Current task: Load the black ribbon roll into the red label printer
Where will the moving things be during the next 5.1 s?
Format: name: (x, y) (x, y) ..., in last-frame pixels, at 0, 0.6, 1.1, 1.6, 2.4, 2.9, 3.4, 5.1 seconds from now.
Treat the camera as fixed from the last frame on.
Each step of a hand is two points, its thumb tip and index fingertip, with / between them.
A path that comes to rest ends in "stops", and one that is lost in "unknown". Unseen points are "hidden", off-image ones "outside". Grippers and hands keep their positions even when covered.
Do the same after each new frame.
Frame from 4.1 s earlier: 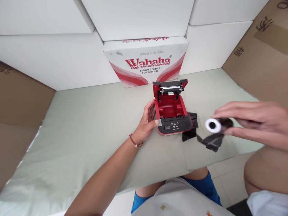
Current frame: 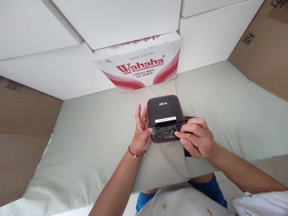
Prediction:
black ribbon roll with white core: hidden (168, 117) (173, 114) (211, 122) (209, 124) stops
black ribbon roll with white core: (189, 121) (189, 121) (189, 121) (189, 121) (173, 115) (169, 115) (162, 116) hidden
left hand: (153, 128)/(140, 104) (154, 127)/(149, 106) (154, 126)/(150, 107) (154, 126)/(149, 107) (154, 126)/(149, 107) (154, 126)/(150, 108) (157, 132)/(149, 113) unknown
right hand: (183, 137)/(175, 136) (169, 111)/(170, 114) (175, 116)/(172, 111) (202, 117)/(198, 114) (174, 113)/(170, 110) (166, 108)/(164, 108) (172, 143)/(165, 142) (171, 127)/(166, 122)

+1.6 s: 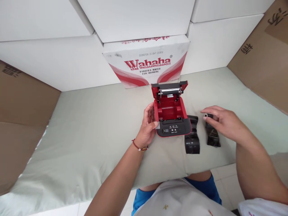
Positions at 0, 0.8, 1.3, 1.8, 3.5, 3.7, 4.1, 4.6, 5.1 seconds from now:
black ribbon roll with white core: (192, 131) (176, 114) (171, 113) (168, 113) hidden hidden hidden hidden (168, 113)
left hand: (159, 122)/(154, 104) (159, 122)/(154, 104) (159, 122)/(154, 105) (162, 127)/(154, 109) unknown
right hand: (203, 117)/(199, 114) (178, 111)/(173, 108) (170, 106)/(167, 106) (177, 138)/(170, 137) (176, 123)/(171, 119) (175, 128)/(169, 122) (174, 142)/(165, 133) (173, 140)/(165, 134) (177, 108)/(172, 111)

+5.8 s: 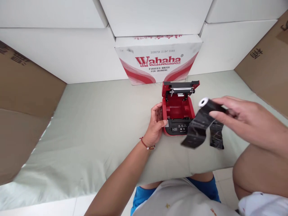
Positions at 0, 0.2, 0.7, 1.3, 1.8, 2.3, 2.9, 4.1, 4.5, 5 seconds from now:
black ribbon roll with white core: (216, 133) (216, 133) (219, 125) (193, 117) (174, 109) (176, 112) (181, 111) hidden hidden hidden
black ribbon roll with white core: (211, 110) (212, 120) (198, 137) stops
left hand: (168, 120)/(162, 105) (168, 120)/(162, 104) (167, 120)/(162, 105) (168, 120)/(162, 105) (169, 120)/(162, 105) (167, 119)/(162, 109) (184, 139)/(197, 130) (181, 136)/(190, 134) (165, 125)/(164, 114) (169, 122)/(158, 97)
right hand: (208, 112)/(203, 108) (210, 115)/(208, 114) (218, 121)/(214, 118) (192, 114)/(186, 108) (179, 106)/(175, 104) (193, 132)/(184, 127) (205, 118)/(196, 115) (198, 118)/(184, 115) (196, 137)/(184, 134) (195, 136)/(185, 135)

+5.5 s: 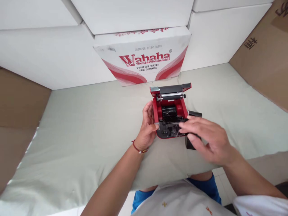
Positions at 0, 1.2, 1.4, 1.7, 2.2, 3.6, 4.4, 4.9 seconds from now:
black ribbon roll with white core: (169, 113) (213, 127) (213, 145) stops
black ribbon roll with white core: (194, 117) (194, 117) (195, 124) (193, 128) (180, 119) (167, 114) hidden hidden
left hand: (160, 125)/(151, 101) (159, 121)/(153, 102) (158, 121)/(153, 102) (158, 122)/(152, 102) (158, 121)/(153, 102) (163, 138)/(169, 138) (163, 138)/(167, 138) (161, 137)/(165, 137)
right hand: (188, 134)/(176, 129) (210, 119)/(206, 115) (199, 115)/(194, 112) (190, 117)/(184, 111) (181, 115)/(172, 109) (174, 96)/(168, 85) (190, 118)/(176, 118) (182, 130)/(167, 130)

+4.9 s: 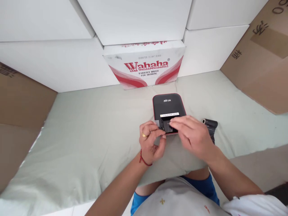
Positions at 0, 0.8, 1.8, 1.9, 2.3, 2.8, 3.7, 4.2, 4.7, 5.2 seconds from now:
black ribbon roll with white core: (210, 126) (210, 126) (210, 126) (210, 126) (210, 126) (208, 130) (159, 113) (155, 116) (154, 116) (157, 115)
black ribbon roll with white core: hidden hidden (175, 113) (188, 112) (188, 144) stops
left hand: (161, 133)/(164, 133) (158, 121)/(146, 101) (158, 121)/(153, 103) (158, 121)/(153, 103) (157, 121)/(153, 103) (157, 120)/(153, 103) (158, 118)/(153, 104) (170, 134)/(175, 127) (171, 137)/(180, 132) (173, 137)/(184, 132)
right hand: (179, 126)/(166, 127) (174, 142)/(157, 133) (177, 114)/(173, 111) (191, 114)/(186, 111) (203, 118)/(200, 112) (208, 124)/(202, 122) (168, 108)/(167, 104) (172, 107)/(169, 109) (172, 105)/(167, 108) (174, 113)/(167, 110)

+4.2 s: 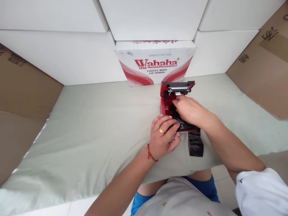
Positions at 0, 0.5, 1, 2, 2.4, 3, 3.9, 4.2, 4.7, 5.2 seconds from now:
black ribbon roll with white core: (176, 110) (174, 111) (178, 110) (179, 108) (178, 108) (178, 108) (184, 107) (183, 108) (184, 112) hidden
left hand: (177, 132)/(184, 126) (178, 136)/(189, 131) (180, 135)/(194, 131) (185, 131)/(189, 127) (181, 127)/(184, 122) (180, 135)/(187, 132) (180, 131)/(186, 129) (179, 133)/(186, 130) stops
right hand: (179, 106)/(176, 108) (179, 105)/(173, 107) (181, 112)/(174, 109) (176, 104)/(170, 101) (174, 106)/(171, 101) (187, 132)/(178, 120) (204, 114)/(194, 111) (194, 85)/(190, 69) (192, 102)/(182, 96) (184, 120)/(179, 113)

